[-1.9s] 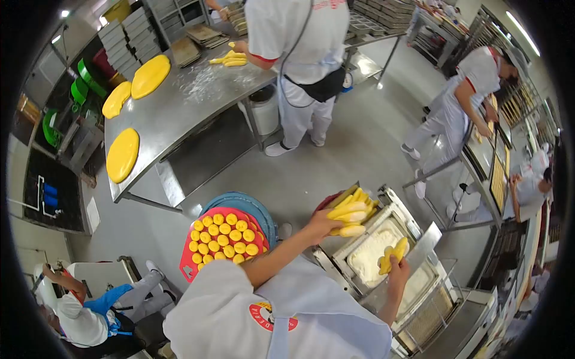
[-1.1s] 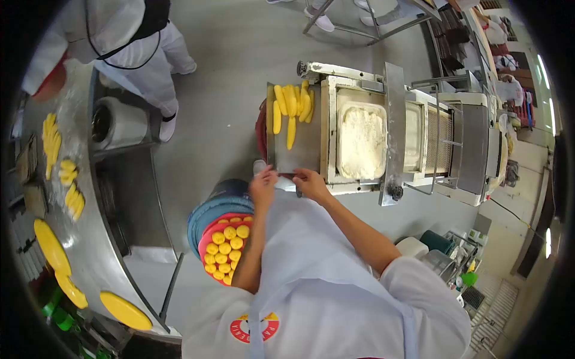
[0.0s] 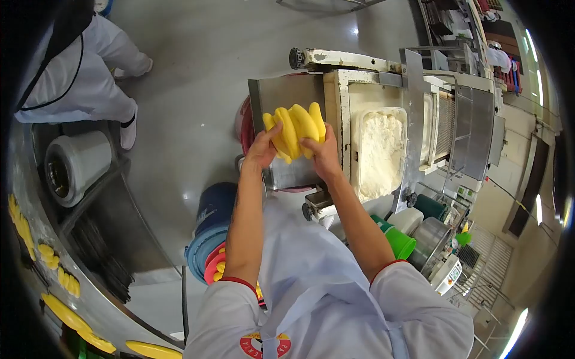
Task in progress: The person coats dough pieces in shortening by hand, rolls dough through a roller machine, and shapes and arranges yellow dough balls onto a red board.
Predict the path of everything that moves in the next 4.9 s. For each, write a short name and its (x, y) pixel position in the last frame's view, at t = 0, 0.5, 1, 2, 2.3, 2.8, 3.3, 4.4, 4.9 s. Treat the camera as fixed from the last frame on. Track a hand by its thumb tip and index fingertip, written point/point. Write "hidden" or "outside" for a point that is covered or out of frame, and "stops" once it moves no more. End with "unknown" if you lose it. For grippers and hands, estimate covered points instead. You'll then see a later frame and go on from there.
large bunch of yellow dough rolls: (295, 130) (315, 144) (429, 166) (374, 134) (383, 103) (394, 96) (368, 139) (42, 256) (42, 256)
yellow dough roll: (266, 136) (266, 136) (266, 136) (266, 136) (266, 136) (266, 136) (266, 136) (266, 136) (289, 140)
left hand: (280, 122)/(286, 120) (305, 146)/(299, 130) (300, 136)/(290, 129) (406, 176)/(406, 151) (408, 167)/(406, 156) (444, 175)/(445, 158) (401, 205)/(383, 185) (294, 198)/(279, 187) (311, 155)/(288, 140)
right hand: (302, 139)/(312, 123) (342, 161)/(345, 136) (449, 201)/(453, 177) (423, 180)/(424, 158) (431, 171)/(437, 149) (461, 181)/(467, 159) (427, 182)/(420, 169) (396, 225)/(388, 215) (404, 237)/(399, 230)

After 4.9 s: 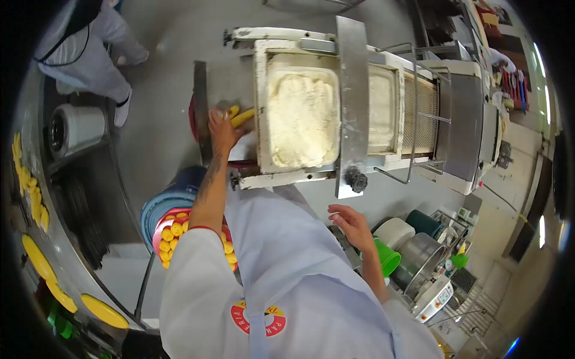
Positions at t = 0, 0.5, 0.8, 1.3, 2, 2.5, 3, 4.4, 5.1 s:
red board of creased dough balls: (190, 240) (190, 240) (190, 240) (190, 240) (190, 240) (190, 240) (190, 240) (207, 249) hidden
yellow dough roll: (231, 113) (244, 144) (289, 182) (297, 124) (254, 195) hidden hidden hidden hidden
yellow dough roll: (243, 117) (252, 139) (323, 156) (332, 133) (323, 170) hidden hidden hidden hidden
left hand: (245, 125)/(223, 109) (265, 156)/(241, 149) (292, 187)/(287, 159) (290, 140)/(283, 128) (255, 180)/(251, 164) (60, 303)/(51, 303) (239, 274)/(237, 271) (209, 294)/(212, 287) (217, 301)/(220, 294)
right hand: (335, 217)/(331, 208) (308, 172)/(296, 160) (324, 156)/(315, 142) (334, 135)/(338, 125) (323, 149)/(319, 143) unknown

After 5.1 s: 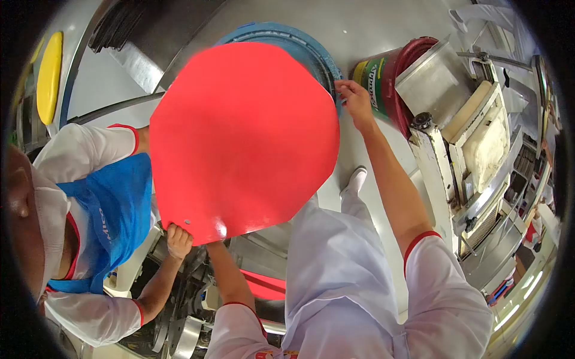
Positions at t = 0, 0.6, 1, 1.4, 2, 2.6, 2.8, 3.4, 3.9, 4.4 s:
red board of creased dough balls: hidden hidden hidden (253, 134) (251, 131) (250, 130) (250, 131) (250, 131) (242, 154) (350, 211)
left hand: (188, 214)/(199, 207) (201, 208)/(211, 201) (202, 217)/(211, 208) (187, 207)/(195, 198) (181, 196)/(197, 184) (182, 193)/(197, 189) (180, 192)/(197, 189) (181, 198)/(193, 198) (161, 232)/(174, 223) (126, 251)/(147, 233)
right hand: (343, 87)/(335, 84) (348, 89)/(342, 88) (361, 100)/(355, 99) (327, 81)/(326, 83) (310, 59)/(321, 75) (312, 62)/(319, 69) (306, 62)/(311, 75) (310, 64)/(314, 78) (345, 95)/(334, 108) (491, 287)/(478, 249)

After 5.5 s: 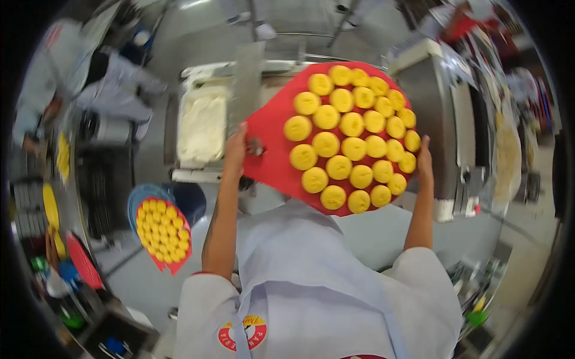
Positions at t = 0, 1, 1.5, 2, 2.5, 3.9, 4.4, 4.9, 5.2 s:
red board of creased dough balls: (340, 139) (289, 121) (289, 121) (289, 121) hidden hidden hidden hidden hidden
red board of smooth dough balls: (164, 232) (155, 221) (151, 222) (101, 229) (261, 139) (252, 145) stops
yellow dough ball: hidden hidden hidden hidden hidden (451, 10) (329, 43) (509, 154) hidden
yellow dough ball: hidden hidden hidden hidden hidden hidden hidden (233, 24) (297, 35)
left hand: (242, 123)/(252, 135) (138, 254)/(146, 255) (134, 257)/(142, 265) (58, 255)/(64, 256) (139, 99)/(133, 119) (504, 29)/(484, 15) (332, 46)/(323, 30) (375, 16)/(360, 8) (306, 44)/(294, 28)
right hand: (427, 136)/(408, 140) (170, 187)/(173, 189) (154, 186)/(154, 189) (131, 232)/(133, 224) (414, 152)/(391, 163) (526, 72)/(509, 48) unknown

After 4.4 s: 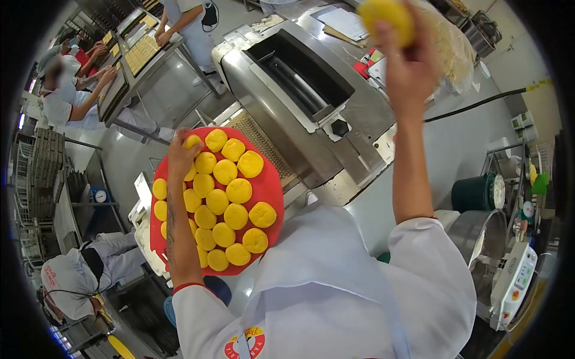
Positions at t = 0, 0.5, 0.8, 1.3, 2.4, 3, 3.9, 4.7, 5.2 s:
yellow dough ball: (191, 144) (289, 139) (389, 71) (269, 65) hidden hidden hidden hidden hidden
yellow dough ball: hidden (152, 194) (179, 148) (171, 122) (291, 109) hidden hidden hidden hidden
yellow dough ball: (216, 140) (216, 140) (216, 140) (216, 140) (319, 56) hidden hidden hidden hidden
yellow dough ball: (234, 150) (234, 150) (234, 150) (234, 150) (234, 150) (265, 98) hidden hidden hidden
yellow dough ball: (250, 163) (250, 163) (250, 163) (250, 163) (250, 163) (250, 163) (283, 43) hidden hidden
yellow dough ball: hidden hidden hidden hidden hidden hidden (224, 172) (199, 166) (227, 82)
yellow dough ball: hidden hidden hidden hidden hidden hidden (187, 171) (160, 190) (161, 210)
left hand: (196, 138)/(186, 131) (185, 129)/(180, 124) (187, 146)/(177, 140) (156, 118)/(162, 107) (224, 113)/(209, 100) (241, 103)/(235, 90) (184, 150)/(182, 143) (164, 187)/(155, 183) (168, 219)/(156, 201)
right hand: (388, 18)/(399, 2) (288, 140)/(293, 111) (395, 68)/(400, 47) (263, 97)/(272, 68) (315, 53)/(317, 29) (266, 96)/(263, 68) (296, 43)/(296, 27) (198, 175)/(200, 161) (241, 61)/(228, 57)

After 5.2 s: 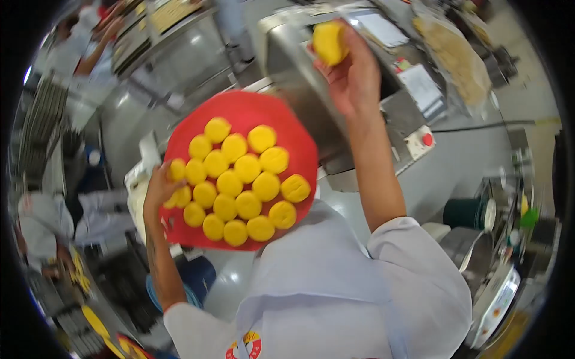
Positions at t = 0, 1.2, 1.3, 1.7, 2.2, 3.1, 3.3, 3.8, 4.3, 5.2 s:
yellow dough ball: (176, 170) (386, 85) hidden hidden hidden hidden hidden hidden hidden hidden
yellow dough ball: (217, 129) (335, 116) (363, 70) (368, 75) hidden hidden hidden hidden hidden hidden
yellow dough ball: (200, 146) (200, 146) (200, 146) (211, 132) (200, 150) (390, 7) (356, 46) hidden hidden hidden
yellow dough ball: hidden (254, 128) (254, 128) (254, 128) (254, 128) (208, 134) (272, 77) (373, 78) hidden hidden
yellow dough ball: (261, 138) (261, 138) (261, 138) (261, 138) (261, 138) (261, 138) (261, 138) (292, 116) (334, 42) hidden
yellow dough ball: hidden hidden hidden hidden hidden hidden hidden (271, 129) (232, 148) (411, 101)
left hand: (182, 182)/(171, 160) (354, 98)/(356, 86) (316, 98)/(310, 80) (218, 119)/(214, 106) (208, 121)/(192, 115) (205, 140)/(192, 130) (246, 89)/(238, 85) (302, 86)/(313, 83) (227, 142)/(212, 130) (298, 172)/(291, 141)
right hand: (352, 31)/(333, 23) (369, 114)/(363, 97) (406, 71)/(403, 55) (404, 13)/(397, 5) (337, 103)/(330, 89) (382, 17)/(403, 6) (322, 87)/(326, 58) (384, 90)/(390, 68) (352, 47)/(364, 28) (424, 98)/(420, 80)

